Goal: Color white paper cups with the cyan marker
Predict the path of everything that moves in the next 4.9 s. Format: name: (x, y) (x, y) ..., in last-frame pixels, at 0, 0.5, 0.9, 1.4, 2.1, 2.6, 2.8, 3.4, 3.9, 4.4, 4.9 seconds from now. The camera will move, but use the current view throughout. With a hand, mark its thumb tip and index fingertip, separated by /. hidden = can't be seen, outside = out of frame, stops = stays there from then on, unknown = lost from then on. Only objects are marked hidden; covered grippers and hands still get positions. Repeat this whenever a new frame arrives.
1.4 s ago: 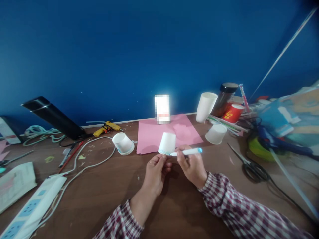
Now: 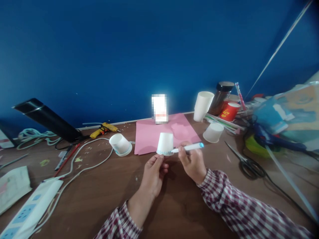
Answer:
white marker with cyan end: (187, 148) (198, 146) (183, 147) (188, 146) (185, 152) (183, 153) (183, 152) (186, 150) stops
left hand: (166, 155)/(164, 157) (160, 154)/(160, 155) (158, 155)/(159, 155) (164, 154)/(162, 156) stops
right hand: (180, 147)/(177, 149) (188, 142)/(183, 141) (172, 149)/(178, 138) (178, 145)/(183, 136) (176, 152)/(173, 154) (175, 152)/(173, 154) (175, 152)/(173, 154) (178, 149)/(175, 151) stops

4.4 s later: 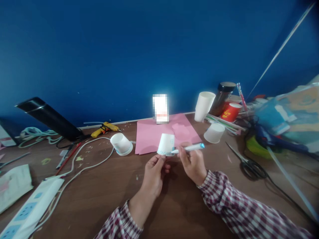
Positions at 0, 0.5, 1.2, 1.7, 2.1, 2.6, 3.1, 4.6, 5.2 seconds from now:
white marker with cyan end: (188, 148) (186, 148) (187, 148) (191, 146) (192, 143) (191, 143) (188, 145) (184, 149) (179, 150)
white paper cup with cyan patch: (166, 145) (165, 144) (165, 144) (164, 142) (168, 143) (174, 144) (173, 146) (114, 137) (121, 141)
left hand: (167, 155)/(166, 157) (166, 155)/(165, 158) (165, 155)/(163, 158) (164, 153)/(162, 155) (168, 158)/(169, 158) (169, 159)/(169, 154) (171, 162)/(158, 146) (113, 136)/(103, 131) (131, 135)/(119, 122)
right hand: (179, 147)/(177, 150) (179, 148)/(176, 151) (179, 147)/(178, 151) (184, 141)/(183, 137) (184, 141)/(184, 133) (181, 142)/(185, 133) (176, 147)/(183, 134) (174, 152)/(177, 138) (173, 151)/(172, 141)

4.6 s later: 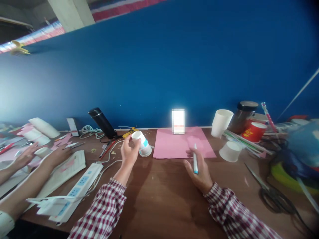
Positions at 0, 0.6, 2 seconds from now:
plain white paper cup: (231, 151) (231, 151) (203, 141)
left hand: (139, 140)/(133, 134) (153, 141)/(145, 130) (203, 146)/(193, 131)

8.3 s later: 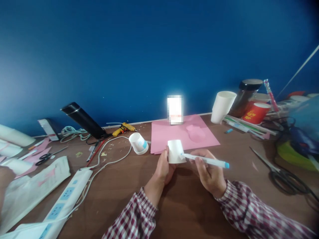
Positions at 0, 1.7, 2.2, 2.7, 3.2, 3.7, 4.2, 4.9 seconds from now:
left hand: (168, 144)/(178, 146) (172, 147)/(179, 151) (173, 148)/(178, 154) unknown

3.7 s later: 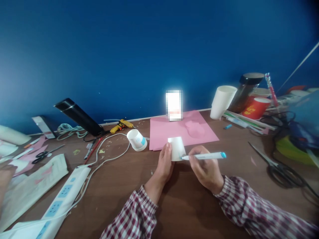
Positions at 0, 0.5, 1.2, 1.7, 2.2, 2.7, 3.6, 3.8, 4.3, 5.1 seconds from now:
white marker with cyan end: (204, 157) (203, 156) (204, 155) (204, 155) (205, 154) (206, 154) (212, 146) (210, 149) (206, 156) (199, 161)
left hand: (171, 143)/(177, 148) (170, 144)/(177, 146) (171, 144)/(178, 146) (169, 143)/(176, 146) (167, 142)/(177, 143) (166, 142)/(177, 143) (165, 141)/(177, 141) (165, 141)/(176, 141) (164, 140)/(173, 139) (167, 142)/(172, 144)
right hand: (190, 155)/(190, 157) (189, 154)/(189, 153) (190, 153)/(190, 152) (191, 153)/(190, 152) (192, 153)/(191, 152) (192, 153)/(192, 152) (200, 142)/(198, 145) (197, 145)/(196, 144) (193, 153)/(192, 150) (188, 159)/(186, 158)

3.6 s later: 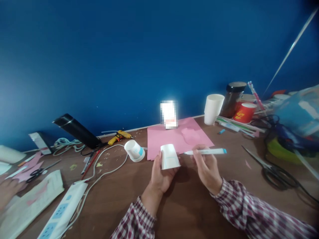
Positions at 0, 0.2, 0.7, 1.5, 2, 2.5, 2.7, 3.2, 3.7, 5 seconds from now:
white marker with cyan end: (205, 152) (203, 155) (201, 163) (194, 169) (193, 169) (192, 168) (192, 168) (192, 167) (193, 166) (200, 157)
right hand: (194, 150)/(193, 153) (192, 152)/(191, 152) (189, 161)/(187, 158) (184, 167)/(182, 166) (183, 168)/(181, 168) (182, 168)/(180, 169) (182, 168)/(180, 168) (182, 167)/(181, 168) (184, 166)/(182, 166) (192, 156)/(190, 157)

